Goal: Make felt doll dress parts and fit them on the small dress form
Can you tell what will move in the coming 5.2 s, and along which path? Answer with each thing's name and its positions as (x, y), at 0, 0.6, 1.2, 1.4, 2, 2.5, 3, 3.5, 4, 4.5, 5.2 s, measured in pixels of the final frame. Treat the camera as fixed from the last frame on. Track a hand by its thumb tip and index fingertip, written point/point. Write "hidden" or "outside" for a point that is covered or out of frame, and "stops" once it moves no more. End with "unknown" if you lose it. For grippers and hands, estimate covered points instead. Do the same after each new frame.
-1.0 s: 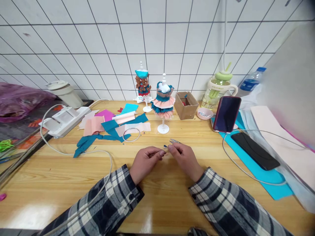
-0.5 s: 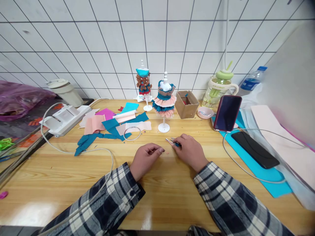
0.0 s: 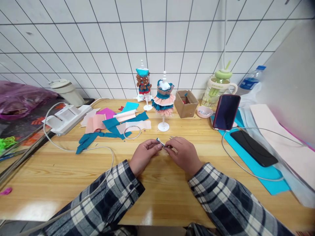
small pink and teal felt bow piece: (160, 143) (158, 141) (156, 139) (155, 137) (157, 138) (163, 145) (164, 148) stops
metal thread snips: (167, 147) (175, 137) (179, 139) stops
left hand: (164, 146)/(163, 146) (159, 143)/(159, 144) (158, 140)/(156, 142) (157, 139)/(155, 141) (158, 139)/(156, 142) (165, 147)/(163, 148) (167, 153)/(165, 148) (165, 149)/(163, 145) stops
right hand: (165, 148)/(165, 149) (176, 141)/(174, 141) (175, 139)/(172, 141) (195, 103)/(190, 101) (176, 133)/(172, 133) (165, 149)/(165, 149) (167, 149)/(168, 150) (164, 152)/(164, 147) (166, 149)/(168, 148) (165, 151)/(166, 151) (166, 151)/(167, 154)

